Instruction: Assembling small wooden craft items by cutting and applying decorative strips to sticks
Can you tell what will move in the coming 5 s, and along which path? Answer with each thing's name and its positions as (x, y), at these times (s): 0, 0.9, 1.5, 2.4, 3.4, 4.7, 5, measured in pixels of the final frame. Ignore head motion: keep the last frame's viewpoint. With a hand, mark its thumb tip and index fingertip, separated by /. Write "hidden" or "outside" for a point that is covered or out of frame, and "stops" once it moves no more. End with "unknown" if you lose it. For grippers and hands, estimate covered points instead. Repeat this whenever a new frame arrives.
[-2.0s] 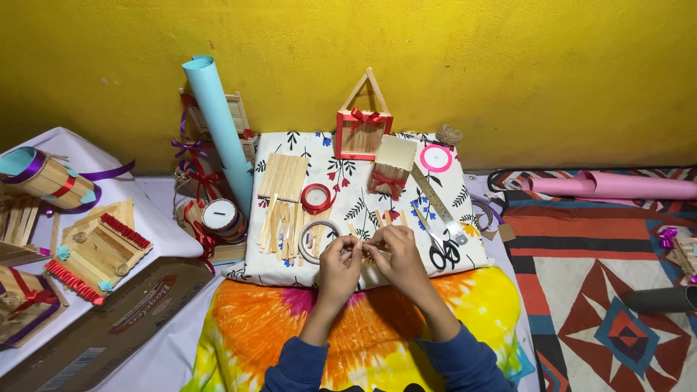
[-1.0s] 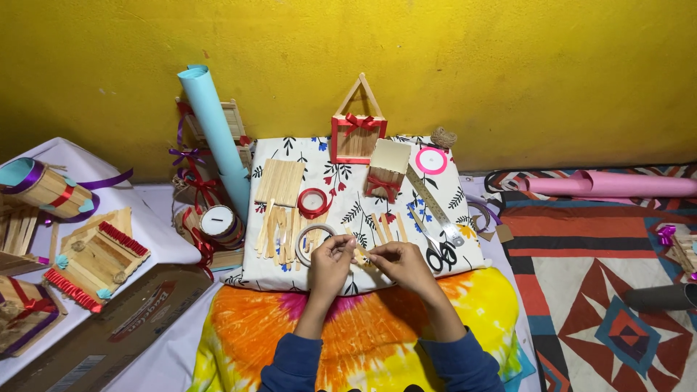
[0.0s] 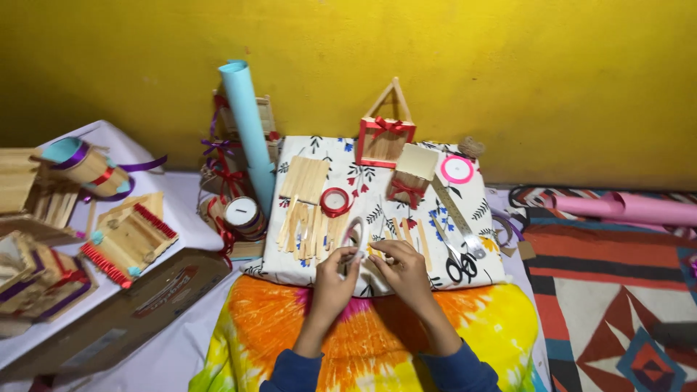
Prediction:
white tape roll: (352, 244) (355, 249) (395, 266) (383, 274) (382, 284) (319, 244) (319, 245)
black-handled scissors: (454, 256) (454, 256) (454, 250) (445, 279) (429, 277) (457, 251) (461, 251)
left hand: (359, 266)/(360, 255) (366, 267)/(364, 252) (391, 266)/(394, 255) (386, 267)/(385, 254) (388, 275)/(390, 261) (354, 261)/(358, 249) (383, 271)/(388, 258)
right hand: (371, 257)/(371, 245) (369, 258)/(365, 254) (448, 260)/(450, 255) (465, 300)/(461, 282) (442, 293)/(446, 283) (462, 265)/(473, 258) (427, 263)/(424, 256)

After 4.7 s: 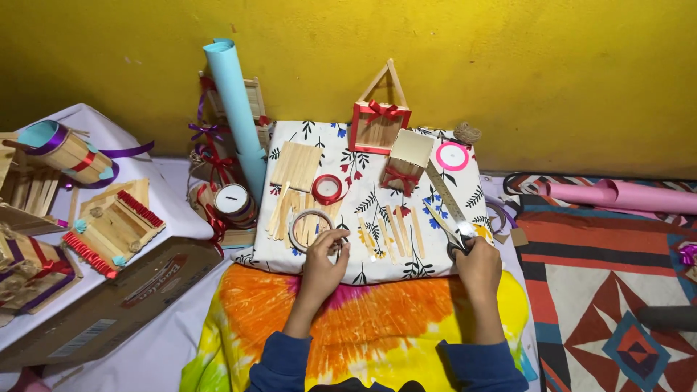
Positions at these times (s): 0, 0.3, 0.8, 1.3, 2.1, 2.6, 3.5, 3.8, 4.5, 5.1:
wooden popsicle stick: (387, 240) (387, 240) (387, 240) (382, 243) (362, 235) (364, 237) (367, 242) (368, 244) (373, 254) (374, 252)
left hand: (348, 248)/(351, 236) (377, 259)/(382, 246) (381, 261)/(386, 247) (373, 261)/(378, 252) (378, 246)/(380, 245) (383, 245)/(383, 242) (387, 257)/(378, 238) (374, 250)/(376, 248) (355, 242)/(355, 240) (350, 228)/(350, 229)
right hand: (456, 252)/(467, 246) (421, 250)/(418, 243) (390, 255)/(390, 251) (393, 266)/(410, 240) (395, 248)/(396, 247) (391, 247)/(391, 246) (388, 254)/(391, 254) (387, 259)/(384, 259) (390, 267)/(387, 267) (387, 269)/(384, 269)

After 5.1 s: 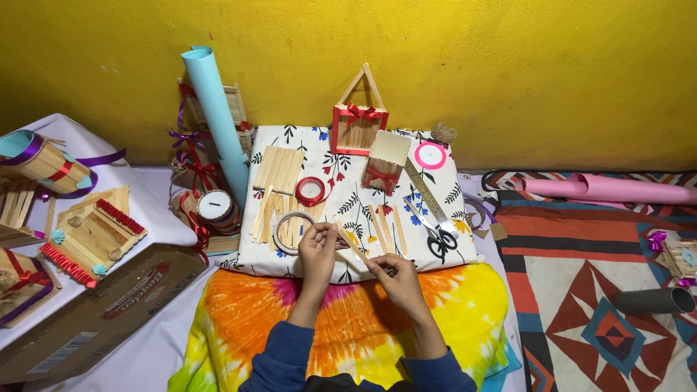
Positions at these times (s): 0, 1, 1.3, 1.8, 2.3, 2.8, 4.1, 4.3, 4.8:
white tape roll: (294, 233) (294, 233) (294, 229) (347, 237) (373, 240) (375, 262) (343, 270) stops
black-handled scissors: (433, 233) (433, 233) (433, 233) (433, 233) (433, 233) (435, 233) (390, 254) stops
wooden popsicle stick: (355, 248) (361, 237) (360, 228) stops
left hand: (332, 227)/(331, 227) (329, 235)/(329, 225) (319, 252)/(312, 241) (353, 261)/(353, 250) (376, 263)/(378, 242) (376, 259)/(376, 242) (350, 262)/(351, 243) (352, 262)/(353, 244) (346, 264)/(349, 245)
right hand: (369, 265)/(367, 264) (368, 254)/(369, 252) (367, 245)/(370, 243) (358, 252)/(359, 238) (381, 251)/(378, 248) (437, 245)/(444, 239) (407, 269)/(407, 251) (404, 268)/(405, 251) (402, 264)/(403, 249)

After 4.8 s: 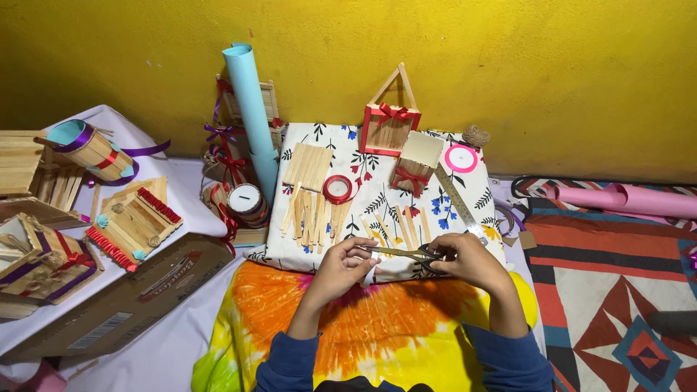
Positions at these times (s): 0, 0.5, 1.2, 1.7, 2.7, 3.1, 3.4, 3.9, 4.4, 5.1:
white tape roll: (369, 269) (330, 228) stops
black-handled scissors: (416, 254) (419, 239) (458, 237) stops
wooden popsicle stick: (403, 226) (403, 226) (403, 226) (403, 226) (404, 228) (396, 240) (412, 231) (413, 228) (410, 219) (397, 241)
left hand: (375, 263)/(378, 244) (346, 249)/(346, 217) (387, 252)/(392, 242) (402, 257)/(408, 249) (362, 233)/(370, 233) (372, 243)/(373, 241) (380, 243)/(381, 238) (383, 242)/(385, 238) (384, 241)/(386, 236) (382, 236)/(377, 230)
right hand: (430, 267)/(431, 251) (432, 253)/(433, 240) (454, 253)/(462, 256) (409, 254)/(408, 247) (399, 237)/(397, 217) (396, 244)/(394, 241) (389, 241)/(388, 240) (391, 242)/(388, 240) (390, 240)/(388, 237) (395, 243)/(397, 242)

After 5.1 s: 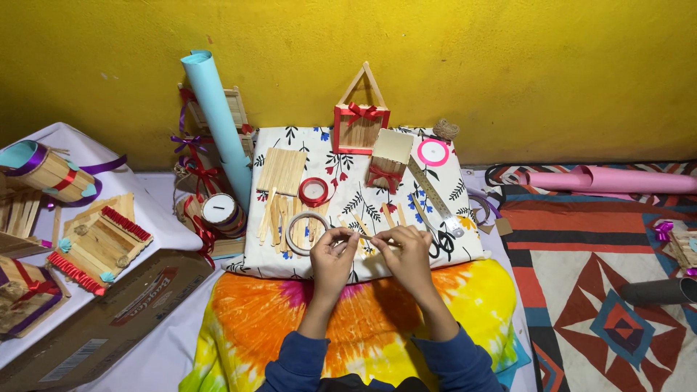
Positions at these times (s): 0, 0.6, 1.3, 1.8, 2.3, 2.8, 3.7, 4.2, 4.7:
white tape roll: (306, 233) (308, 230) (371, 239) (383, 245) (383, 260) (355, 262) (350, 274) (332, 249) (299, 229)
black-handled scissors: (435, 234) (435, 234) (435, 234) (435, 234) (433, 233) (408, 257) (394, 258) (397, 248) (429, 234)
left hand: (357, 235)/(352, 230) (331, 248)/(320, 235) (370, 260)/(370, 248) (387, 261)/(387, 242) (381, 256)/(382, 241) (353, 252)/(355, 241) (353, 263)/(358, 246) (342, 263)/(334, 231) (321, 245)/(321, 223)
right hand: (371, 241)/(374, 240) (383, 240)/(384, 233) (375, 251)/(375, 238) (391, 253)/(400, 237) (434, 249)/(443, 249) (429, 280)/(430, 263) (412, 272)/(418, 259) (409, 262)/(412, 249) (427, 247)/(440, 246)

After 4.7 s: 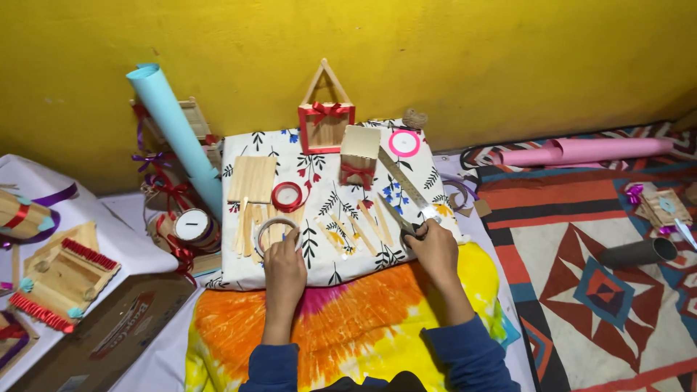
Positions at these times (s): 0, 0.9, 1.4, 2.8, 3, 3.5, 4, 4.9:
wooden popsicle stick: (362, 233) (362, 233) (363, 236) (330, 247) (330, 245) (330, 243) (334, 246) (338, 241)
left hand: (299, 251)/(297, 229) (366, 263)/(368, 249) (355, 264)/(358, 253) (352, 251)/(351, 247) (353, 252)/(351, 245) (355, 251)/(354, 243) (359, 255)/(351, 242) (354, 252)/(353, 240)
right hand: (407, 240)/(420, 238) (372, 255)/(372, 249) (373, 256)/(380, 243) (365, 255)/(361, 251) (363, 256)/(361, 251) stops

